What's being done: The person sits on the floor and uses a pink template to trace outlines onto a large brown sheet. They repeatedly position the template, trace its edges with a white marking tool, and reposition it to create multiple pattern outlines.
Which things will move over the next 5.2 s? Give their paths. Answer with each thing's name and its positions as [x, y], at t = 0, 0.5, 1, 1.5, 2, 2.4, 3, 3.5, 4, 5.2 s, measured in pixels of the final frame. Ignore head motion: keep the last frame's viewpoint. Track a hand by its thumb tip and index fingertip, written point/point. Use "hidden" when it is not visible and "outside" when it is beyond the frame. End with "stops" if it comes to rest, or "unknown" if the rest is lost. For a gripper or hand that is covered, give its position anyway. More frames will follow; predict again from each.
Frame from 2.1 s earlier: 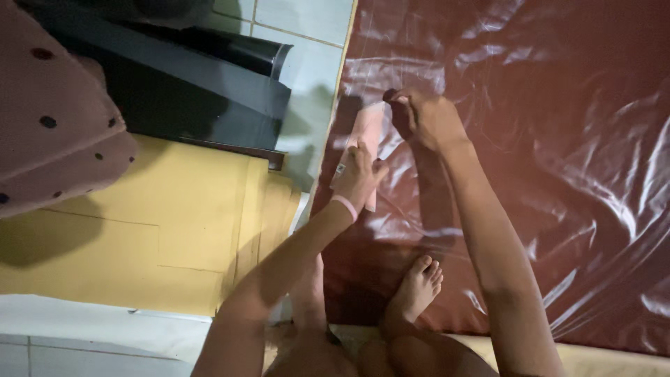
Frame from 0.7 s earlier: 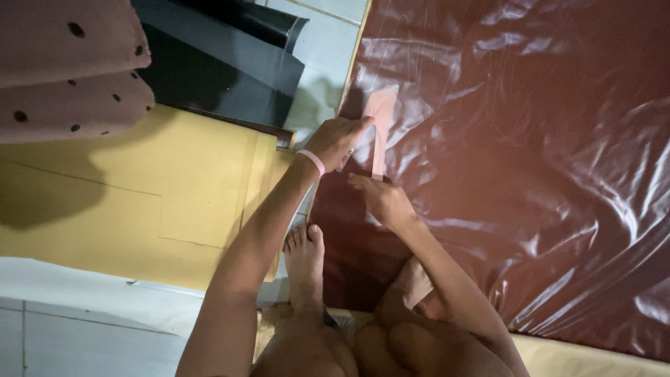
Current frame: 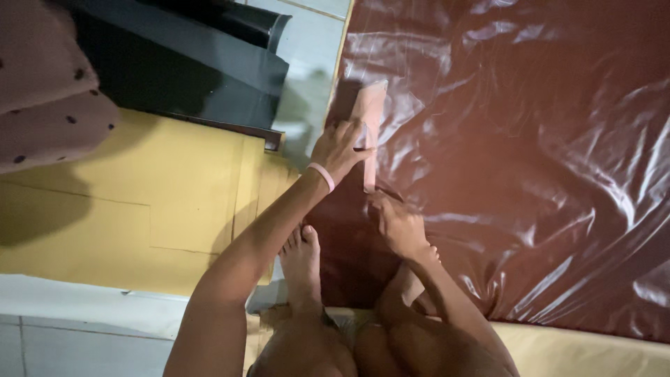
pink V-shaped template: [370, 117] [368, 117] [368, 117] [368, 114] [367, 118] [348, 83] [367, 157] [391, 167] stops
thin white marking tool: [378, 200] [387, 201] [399, 148] [360, 161] [376, 168] [450, 204] [462, 197] [448, 191] stops
left hand: [359, 152]/[368, 150] [353, 156]/[366, 152] [348, 149]/[369, 139] [334, 149]/[362, 109] [349, 144]/[378, 128] [350, 133]/[343, 80] [382, 118]/[367, 117] [371, 168]/[370, 125] [370, 178]/[379, 126] [373, 179]/[381, 126]
right hand: [384, 209]/[376, 201] [394, 205]/[390, 196] [406, 153]/[400, 144] [364, 165]/[358, 157] [378, 171]/[371, 163] [453, 204]/[444, 200] [467, 198]/[460, 195] [386, 191]/[421, 152] [389, 191]/[413, 149] [393, 194]/[416, 151]

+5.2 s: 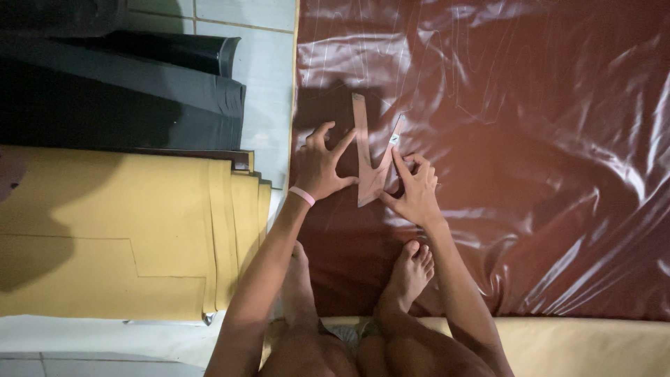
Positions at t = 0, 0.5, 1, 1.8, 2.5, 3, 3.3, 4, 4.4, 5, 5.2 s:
pink V-shaped template: [373, 173] [373, 172] [373, 172] [374, 161] [378, 151] [373, 171] [377, 170] [379, 166] [378, 170] stops
thin white marking tool: [434, 182] [436, 183] [435, 183] [365, 198] [370, 94] [387, 104] [396, 109] [419, 122] [416, 139] [410, 169] [408, 179]
left hand: [356, 184]/[354, 131] [356, 184]/[356, 130] [357, 193]/[355, 138] [369, 196]/[378, 182] [382, 164]/[393, 139] [361, 194]/[362, 127] [377, 175]/[372, 134] [375, 161]/[397, 129] [375, 161]/[395, 130] stops
right hand: [378, 197]/[395, 151] [377, 196]/[395, 150] [381, 198]/[397, 153] [371, 189]/[360, 188] [382, 100]/[366, 91] [395, 167]/[385, 148] [405, 159]/[396, 155] [426, 126]/[422, 118] [407, 175]/[402, 161] [393, 220]/[391, 207] [415, 185]/[407, 177]

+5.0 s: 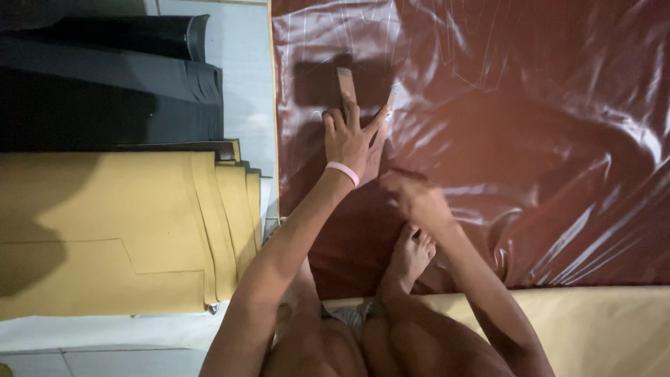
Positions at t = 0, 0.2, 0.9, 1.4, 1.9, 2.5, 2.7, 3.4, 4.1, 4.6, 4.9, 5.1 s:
pink V-shaped template: [373, 148] [371, 151] [364, 146] [439, 112] [416, 109] [413, 113] stops
thin white marking tool: [404, 145] [403, 156] [462, 139] [488, 147] [486, 137] [486, 141] [486, 141] [484, 141] [485, 141] [431, 158] [395, 169] [395, 169]
left hand: [368, 137]/[388, 107] [365, 135]/[389, 104] [363, 167]/[377, 150] [424, 130]/[409, 96] [271, 185]/[290, 162] [383, 166]/[391, 116] [383, 169]/[394, 121] [384, 172]/[395, 122] [381, 172]/[390, 123] [383, 168]/[421, 132] [383, 179]/[416, 148] [383, 180]/[416, 150]
right hand: [391, 199]/[389, 185] [411, 162]/[401, 154] [467, 141]/[460, 135] [449, 163]/[464, 138] [426, 165]/[435, 124] [420, 168]/[431, 126] [419, 168]/[430, 127] [420, 170]/[427, 130] [419, 168]/[428, 129] [456, 121]/[466, 98] [409, 175]/[388, 169] [407, 177]/[388, 170]

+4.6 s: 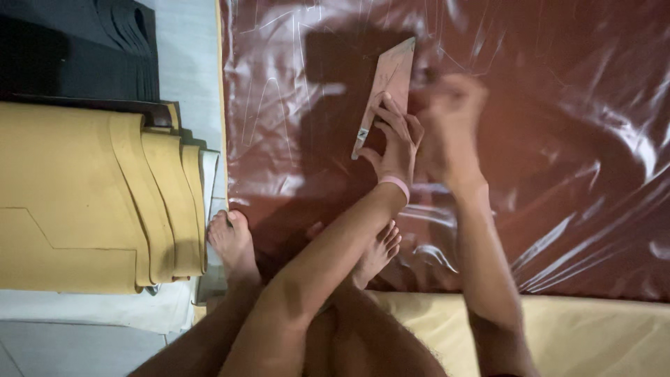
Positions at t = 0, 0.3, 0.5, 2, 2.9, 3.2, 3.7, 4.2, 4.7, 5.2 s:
pink V-shaped template: [390, 88] [391, 88] [392, 88] [394, 91] [395, 89] [394, 90] [394, 90] [394, 90] [394, 90] [352, 116]
thin white marking tool: [405, 145] [363, 154] [362, 154] [418, 196] hidden hidden [413, 196] [408, 165] [397, 152] [499, 172]
left hand: [354, 150]/[399, 114] [355, 163]/[395, 132] [355, 163]/[395, 134] [383, 148]/[398, 144] [356, 134]/[389, 89] [363, 133]/[398, 95] [373, 142]/[402, 137] [352, 143]/[390, 85] [361, 134]/[404, 111] [363, 104]/[340, 94]
right hand: [437, 106]/[451, 80] [378, 162]/[354, 154] [375, 164]/[355, 154] [427, 212]/[414, 184] [394, 170]/[377, 158] [423, 124]/[410, 110] [419, 199]/[412, 188] [420, 179]/[408, 162] [401, 156]/[392, 148] [499, 165]/[489, 164]

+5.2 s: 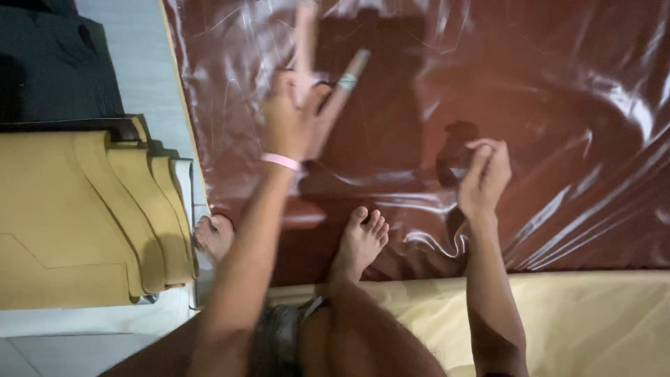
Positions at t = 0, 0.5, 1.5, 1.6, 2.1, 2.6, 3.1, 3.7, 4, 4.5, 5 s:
pink V-shaped template: [321, 107] [409, 130] [409, 132] [409, 132] [408, 133] [409, 132] [410, 127] [411, 127] [404, 120] [411, 111] [409, 130]
thin white marking tool: [482, 150] [481, 151] [484, 151] [485, 152] [484, 152] [486, 152] [472, 104] [402, 168] [404, 124] [408, 32] [432, 43]
left hand: [331, 94]/[306, 86] [381, 134]/[373, 86] [390, 146]/[381, 70] [390, 145]/[382, 69] [390, 147]/[381, 71] [394, 162]/[380, 79] [401, 158]/[415, 139] [408, 164]/[423, 150] [399, 159]/[416, 139] [414, 133]/[412, 87] [389, 145]/[393, 86]
right hand: [480, 142]/[471, 142] [415, 159]/[438, 110] [414, 162]/[436, 112] [415, 161]/[436, 112] [415, 161]/[435, 113] [417, 162]/[435, 114] [441, 144]/[441, 117] [412, 181]/[396, 171] [426, 134]/[411, 117] [435, 42]/[415, 27] [439, 106]/[426, 99]

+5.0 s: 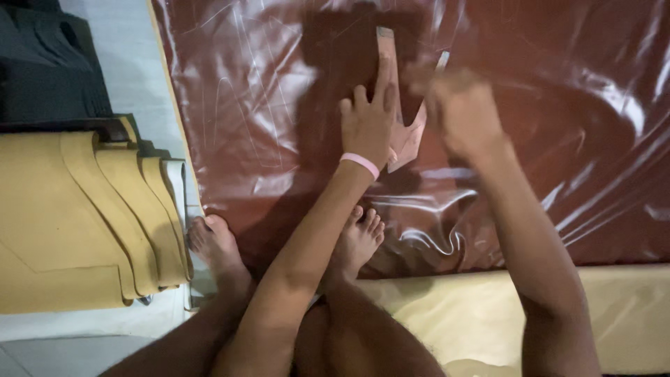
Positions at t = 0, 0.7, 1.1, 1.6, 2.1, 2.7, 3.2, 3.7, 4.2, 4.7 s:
pink V-shaped template: [403, 128] [408, 112] [407, 111] [408, 119] [406, 123] [404, 123] [337, 116] [470, 74] [488, 83] [495, 87]
thin white marking tool: [426, 39] [459, 54] [468, 61] [448, 122] [430, 174] [460, 97] hidden hidden hidden hidden
left hand: [383, 143]/[387, 83] [402, 115]/[428, 67] [391, 116]/[425, 67] [409, 113]/[426, 72] [408, 115]/[424, 73] [381, 155]/[424, 74] [366, 101]/[341, 89] [457, 126]/[469, 91] [461, 129]/[459, 88] [496, 143]/[504, 101]
right hand: [433, 104]/[421, 96] [469, 61]/[461, 47] [476, 73]/[467, 57] [409, 223]/[416, 179] [437, 179]/[428, 162] [462, 97]/[457, 90] [527, 241]/[535, 240] [511, 260]/[513, 257] [426, 285]/[409, 246] outside

